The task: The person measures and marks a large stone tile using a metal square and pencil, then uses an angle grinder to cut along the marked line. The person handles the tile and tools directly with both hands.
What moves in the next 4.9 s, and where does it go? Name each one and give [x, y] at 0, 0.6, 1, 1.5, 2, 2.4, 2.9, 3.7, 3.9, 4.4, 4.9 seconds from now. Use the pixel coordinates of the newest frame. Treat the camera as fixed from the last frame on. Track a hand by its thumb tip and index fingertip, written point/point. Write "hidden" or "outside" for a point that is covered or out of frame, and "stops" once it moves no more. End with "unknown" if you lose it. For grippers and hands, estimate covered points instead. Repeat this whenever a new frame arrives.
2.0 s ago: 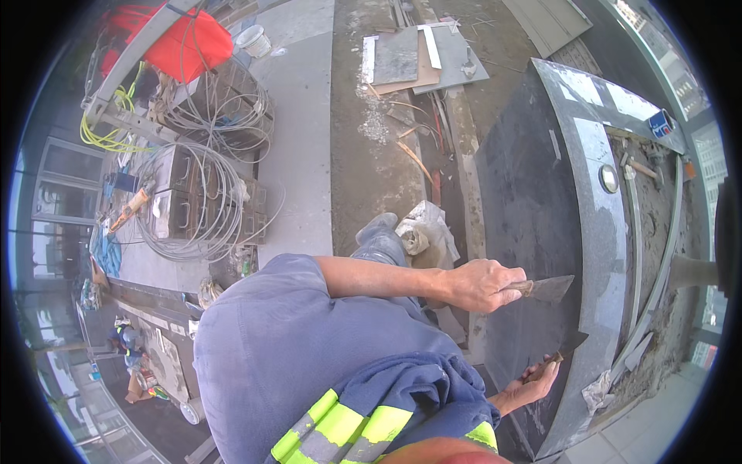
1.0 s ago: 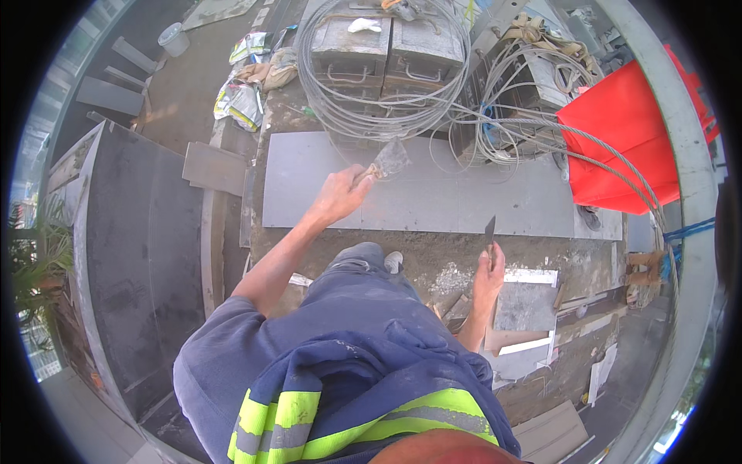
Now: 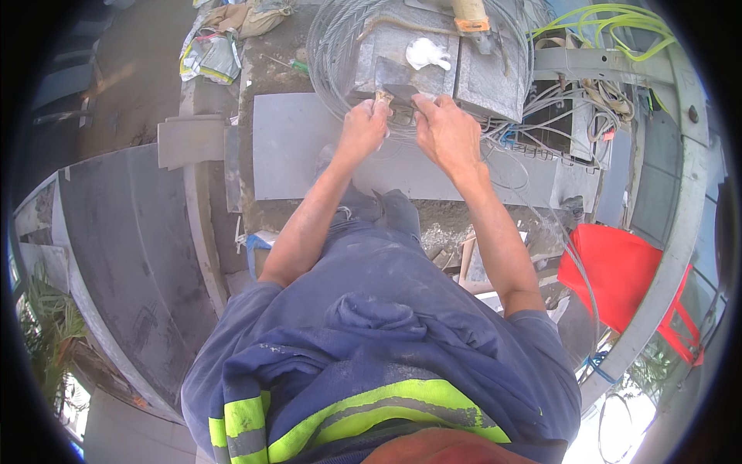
putty knife with wooden handle: [386, 90] [385, 101] [387, 95] [368, 110] [479, 111] [474, 113] [476, 110] [484, 96] [485, 92] [482, 92] [494, 112]
putty knife with wooden handle and dark blade: [415, 95] [403, 101] [402, 74] [425, 112] [510, 111] [495, 100] [497, 94] [501, 105] [514, 87] [498, 113] [526, 105]
left hand: [384, 102]/[386, 117] [391, 106]/[385, 114] [391, 110]/[384, 119] [361, 127]/[358, 133] [477, 114]/[475, 129] [472, 120]/[465, 130] [477, 117]/[473, 129] [475, 92]/[483, 106] [477, 91]/[485, 104] [479, 126]/[467, 94] [487, 125]/[476, 95]
right hand: [422, 118]/[419, 99] [393, 110]/[404, 97] [403, 102]/[410, 87] [434, 131]/[433, 114] [512, 132]/[517, 118] [491, 117]/[499, 110] [495, 111]/[499, 99] [503, 128]/[505, 109] [515, 112]/[517, 95] [500, 135]/[503, 119] [522, 118]/[526, 105]

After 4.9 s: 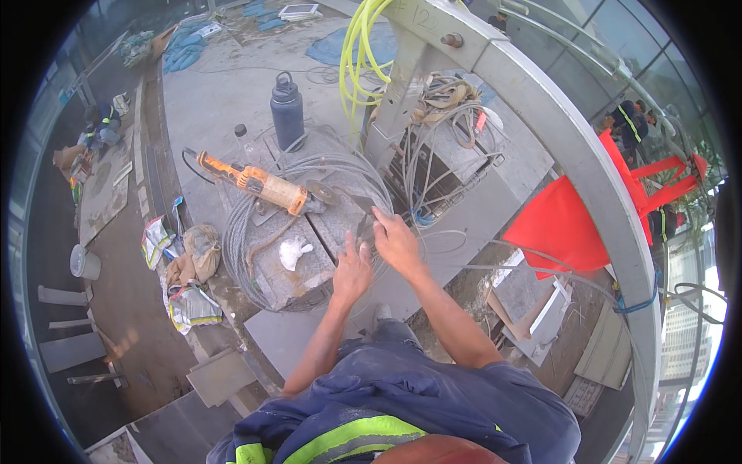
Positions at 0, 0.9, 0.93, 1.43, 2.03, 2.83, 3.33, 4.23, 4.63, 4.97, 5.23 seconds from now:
putty knife with wooden handle: [363, 233] [358, 240] [358, 238] [358, 244] [356, 241] [347, 246] [344, 246] [342, 239] [334, 236] stops
putty knife with wooden handle and dark blade: [370, 209] [397, 246] [390, 250] [354, 227] [357, 224] [359, 247] [356, 244] [383, 217] [358, 222] stops
left hand: [366, 249]/[343, 235] [355, 246]/[365, 252] [355, 245]/[365, 250] [361, 251]/[364, 256] [359, 251]/[367, 254] [343, 244]/[358, 254] [345, 247]/[360, 261] [343, 252]/[337, 250] [326, 299]/[330, 291] [345, 330]/[346, 329] [418, 336]/[417, 331]
right hand: [374, 222]/[372, 207] [398, 237]/[394, 241] [391, 238]/[388, 243] [358, 223]/[355, 228] [358, 216]/[357, 221] [355, 239]/[353, 245] [350, 233]/[349, 237] [376, 235]/[389, 213] [336, 294]/[339, 275] [351, 349]/[351, 345] [440, 378]/[437, 377]

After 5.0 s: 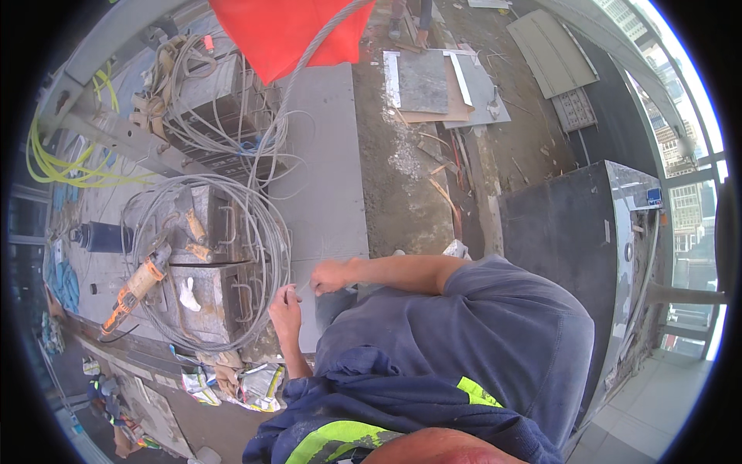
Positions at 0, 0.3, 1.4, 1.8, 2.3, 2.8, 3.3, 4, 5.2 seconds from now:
left hand: [290, 287]/[293, 284] [349, 222]/[347, 220] [447, 134]/[447, 136] [509, 168]/[508, 169] [530, 196]/[525, 199] [568, 213]/[563, 215] [610, 244]/[611, 247] [647, 148]/[646, 151] [647, 246]/[644, 246]
right hand: [319, 291]/[318, 287] [428, 226]/[427, 228] [492, 245]/[491, 242] [477, 263]/[473, 261] [480, 275]/[477, 273] [494, 283]/[490, 282] [502, 278]/[497, 277] [508, 272]/[503, 269] [493, 266]/[489, 265]

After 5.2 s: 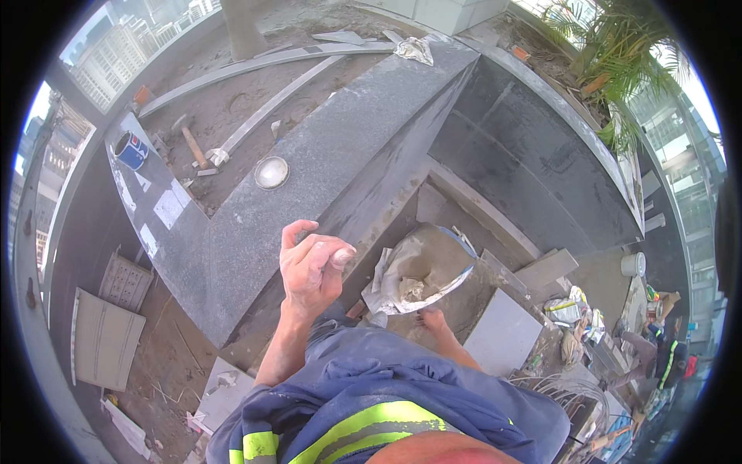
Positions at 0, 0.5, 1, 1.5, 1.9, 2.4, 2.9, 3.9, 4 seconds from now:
crumpled white rag: [414, 50] [414, 50] [414, 50] [414, 50] [414, 50] [428, 45] [417, 49] [341, 28] [341, 28]
right hand: [417, 312]/[414, 312] [436, 331]/[434, 331] [427, 293]/[422, 292] [440, 348]/[439, 348] [440, 298]/[436, 299] [500, 250]/[497, 251] [513, 163]/[509, 163] unknown

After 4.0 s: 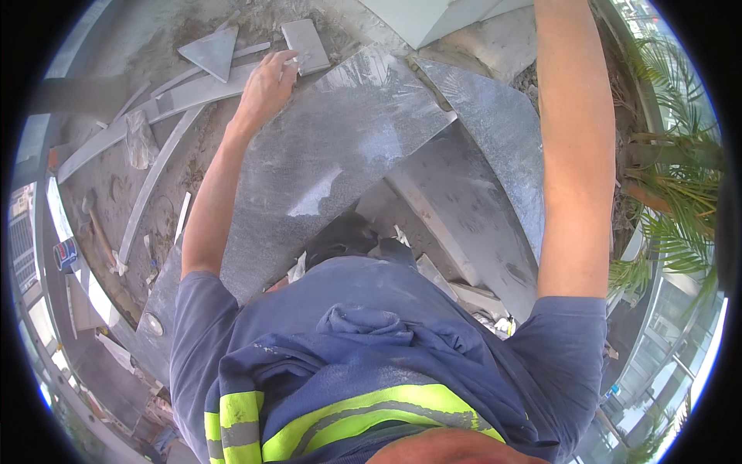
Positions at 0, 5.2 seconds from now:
left hand: [295, 66]/[293, 51] [329, 150]/[293, 127]

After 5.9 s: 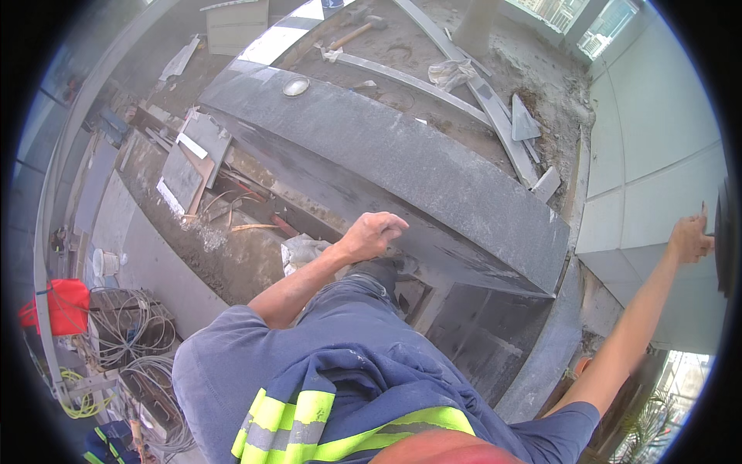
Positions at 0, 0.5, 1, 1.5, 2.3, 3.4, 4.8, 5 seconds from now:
left hand: [397, 233]/[405, 228] [261, 285]/[263, 278] [266, 239]/[272, 239] [280, 231]/[288, 231] [238, 261]/[248, 260] outside [370, 389]/[375, 386] [368, 386]/[374, 383]
right hand: [699, 216]/[706, 205] [694, 221]/[703, 210] [549, 301]/[556, 298] [231, 357]/[231, 353] [209, 374]/[213, 371] outside outside outside

